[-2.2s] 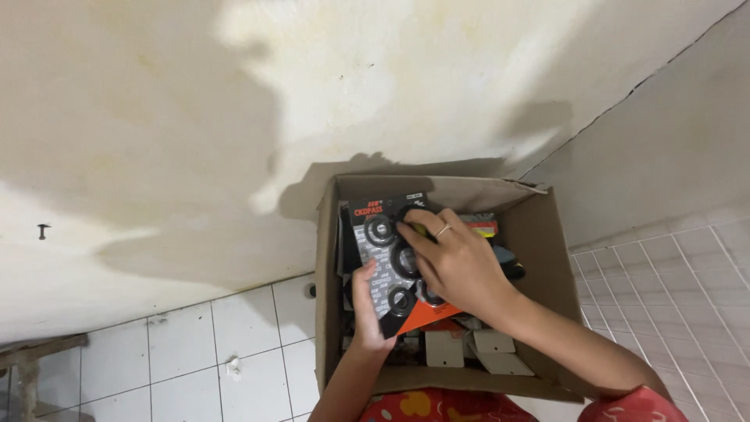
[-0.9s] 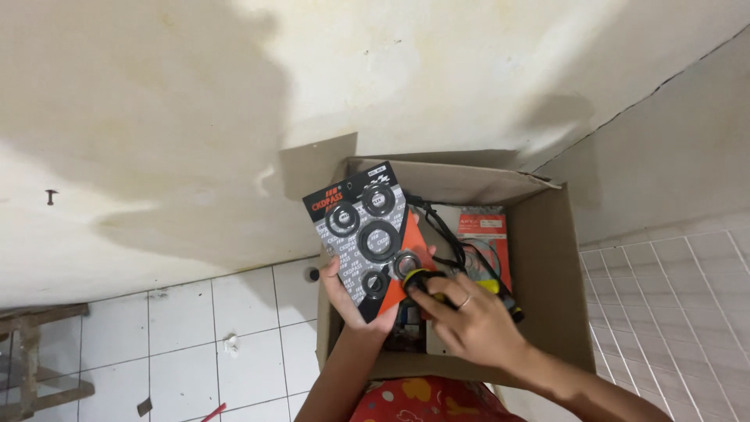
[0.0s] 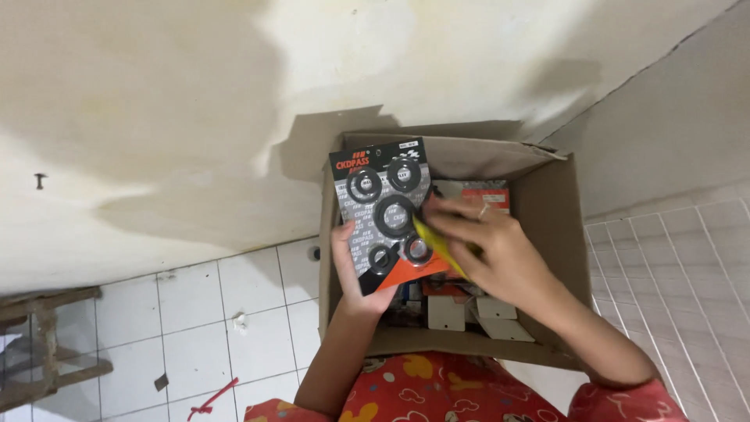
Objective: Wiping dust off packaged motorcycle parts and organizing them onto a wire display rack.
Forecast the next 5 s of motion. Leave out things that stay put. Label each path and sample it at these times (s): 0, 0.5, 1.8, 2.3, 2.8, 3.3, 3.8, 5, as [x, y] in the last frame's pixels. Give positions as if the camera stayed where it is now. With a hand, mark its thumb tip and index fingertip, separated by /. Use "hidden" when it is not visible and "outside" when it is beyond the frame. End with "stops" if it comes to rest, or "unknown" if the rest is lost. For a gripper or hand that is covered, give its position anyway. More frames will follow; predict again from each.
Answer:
black and orange oil seal pack: [390, 216] [385, 219] [385, 194] [391, 224] [417, 198] [371, 221] [354, 220] [391, 190]
yellow and black cloth: [439, 240] [473, 228] [403, 234] [401, 196] [468, 266] [479, 232] [413, 287] [420, 281]
left hand: [350, 218]/[376, 199] [342, 226]/[370, 200] [365, 242]/[371, 234] [360, 236]/[386, 209] [406, 236]/[356, 187] [359, 253]/[374, 218] [335, 255]/[357, 197] [348, 193]/[393, 162]
right hand: [447, 235]/[425, 219] [436, 238]/[419, 211] [351, 220]/[328, 220] [383, 154]/[372, 139] [449, 222]/[447, 225] [491, 201]/[482, 188] [402, 293]/[398, 275] [407, 250]/[401, 230]

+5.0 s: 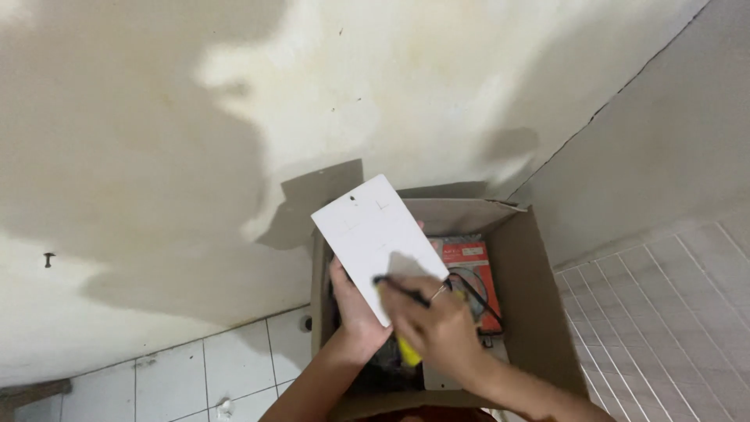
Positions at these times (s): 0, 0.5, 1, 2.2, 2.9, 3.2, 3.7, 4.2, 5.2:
black and orange oil seal pack: [379, 247] [382, 248] [373, 254] [380, 262] [397, 268] [388, 250] [395, 272] [402, 276] [398, 289]
yellow and black cloth: [410, 328] [416, 328] [429, 288] [412, 298] [402, 291] [427, 300] [400, 280] [409, 264] [418, 250]
left hand: [340, 252]/[378, 223] [350, 252]/[383, 213] [340, 264]/[369, 235] [345, 260]/[386, 245] [344, 258]/[387, 245] [342, 258]/[385, 245] [349, 254]/[393, 245] [344, 257]/[390, 248] [390, 303]/[406, 277]
right hand: [396, 300]/[389, 282] [390, 303]/[381, 292] [412, 253]/[411, 240] [391, 262]/[388, 248] [369, 255]/[365, 243] [370, 261]/[364, 247] [391, 262]/[373, 206] [429, 277]/[425, 228] [482, 218]/[484, 217]

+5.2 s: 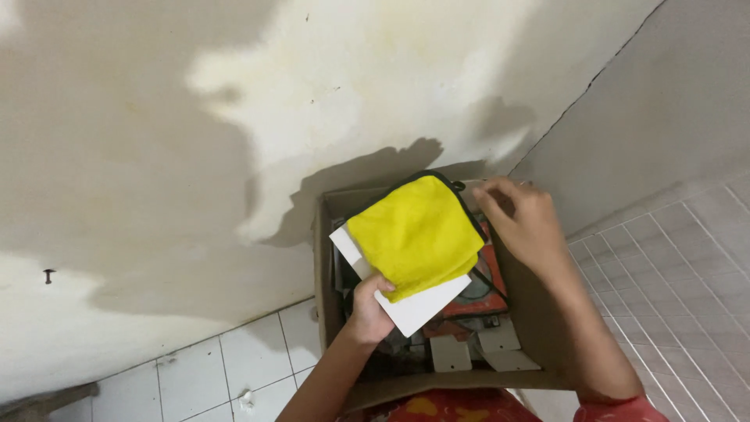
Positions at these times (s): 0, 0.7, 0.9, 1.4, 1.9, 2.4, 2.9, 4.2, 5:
black and orange oil seal pack: [398, 275] [372, 258] [372, 259] [372, 256] [382, 259] [386, 257] [393, 255] [366, 241] [365, 246]
yellow and black cloth: [416, 234] [413, 233] [416, 232] [426, 232] [444, 251] [454, 250] [462, 242] [425, 264] [430, 262]
left hand: [391, 290]/[406, 262] [379, 267]/[390, 242] [390, 275]/[398, 248] [391, 276]/[399, 248] [396, 282]/[407, 257] [408, 276]/[409, 251] [407, 267]/[409, 247] [379, 280]/[393, 251] [396, 270]/[389, 253]
right hand: [477, 197]/[480, 196] [458, 222]/[474, 240] [465, 214]/[477, 231] [485, 234]/[495, 227] [470, 223]/[465, 211] [485, 223]/[477, 194] [485, 221]/[481, 177] [459, 312]/[452, 286] [463, 298]/[461, 280]

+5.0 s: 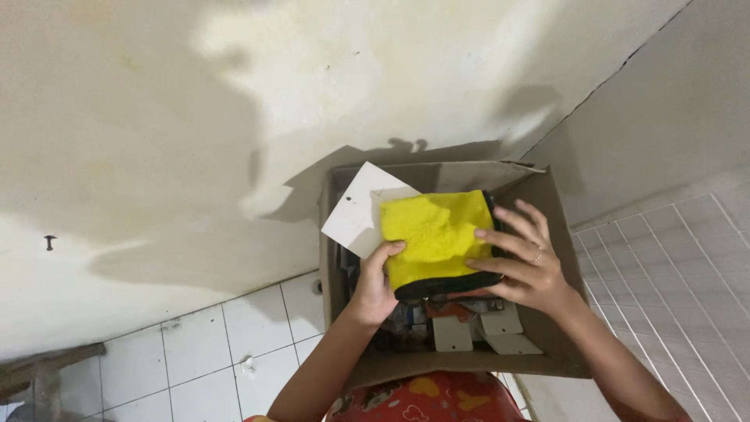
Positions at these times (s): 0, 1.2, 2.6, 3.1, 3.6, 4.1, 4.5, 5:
black and orange oil seal pack: [371, 223] [369, 228] [401, 241] [399, 246] [392, 231] [401, 229] [413, 235] [406, 218]
yellow and black cloth: [439, 243] [425, 217] [431, 214] [423, 245] [414, 264] [409, 263] [402, 235] [407, 258]
left hand: [403, 249]/[396, 231] [413, 255]/[401, 230] [395, 267]/[395, 238] [385, 243]/[380, 228] [350, 240]/[363, 219] [336, 243]/[385, 217] [365, 239]/[398, 219] [385, 239]/[396, 208]
right hand: [473, 282]/[472, 263] [455, 232]/[462, 206] [429, 235]/[453, 217] [432, 240]/[417, 211] [408, 264]/[413, 251] [404, 264]/[404, 256] [399, 242]/[398, 221] [409, 259]/[412, 236]

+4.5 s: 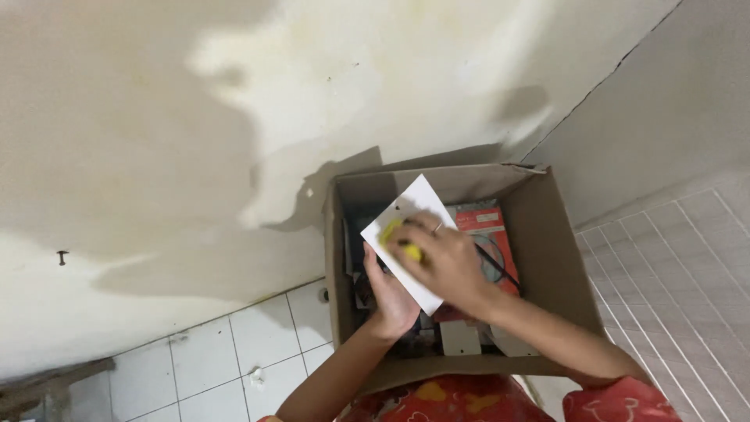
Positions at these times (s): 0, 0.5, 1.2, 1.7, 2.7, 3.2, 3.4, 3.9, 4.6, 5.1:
black and orange oil seal pack: [415, 240] [408, 223] [451, 262] [415, 252] [428, 261] [432, 263] [433, 265] [434, 266] [420, 247] [528, 283]
yellow and black cloth: [404, 240] [410, 262] [516, 261] [491, 240] [481, 227] [477, 217] [471, 219] [453, 238] [439, 298] [557, 372]
left hand: [368, 246]/[400, 225] [388, 245]/[397, 214] [412, 244]/[409, 216] [385, 246]/[403, 230] [393, 243]/[415, 233] [396, 243]/[419, 233] [401, 243]/[426, 236] [403, 229]/[439, 225] [373, 230]/[404, 219] unknown
right hand: [401, 247]/[400, 226] [412, 264]/[414, 241] [484, 246]/[486, 223] [474, 232]/[479, 211] [460, 233]/[465, 214] [462, 221]/[467, 206] [459, 223]/[464, 207] [441, 248]/[444, 228] [433, 302]/[426, 287] [546, 342]/[544, 345]

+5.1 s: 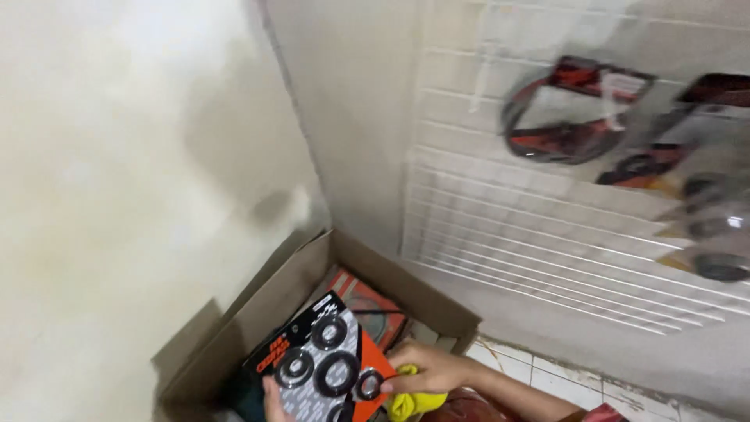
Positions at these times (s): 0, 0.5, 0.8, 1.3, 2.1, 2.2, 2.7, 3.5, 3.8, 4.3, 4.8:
black and orange oil seal pack: [328, 373] [415, 321] [478, 247] [473, 198] [469, 158] [465, 156] [473, 146] hidden hidden hidden hidden
yellow and black cloth: [415, 396] [469, 360] [510, 330] [499, 293] [481, 243] [477, 246] [452, 266] [258, 366] [295, 394] [339, 357] hidden
orange and beige pack with black gasket: [357, 311] [357, 311] [357, 311] [357, 311] [357, 311] [357, 311] [357, 311] [357, 311] [357, 311] [322, 360] [294, 333]
right hand: [387, 388]/[393, 387] [466, 341]/[459, 348] [513, 306]/[502, 310] [507, 263]/[494, 261] [483, 207]/[477, 210] [473, 212]/[467, 216] [443, 236]/[433, 242] [235, 363]/[237, 364] [291, 395]/[301, 379] [324, 405]/[317, 389] [260, 361]/[261, 355]

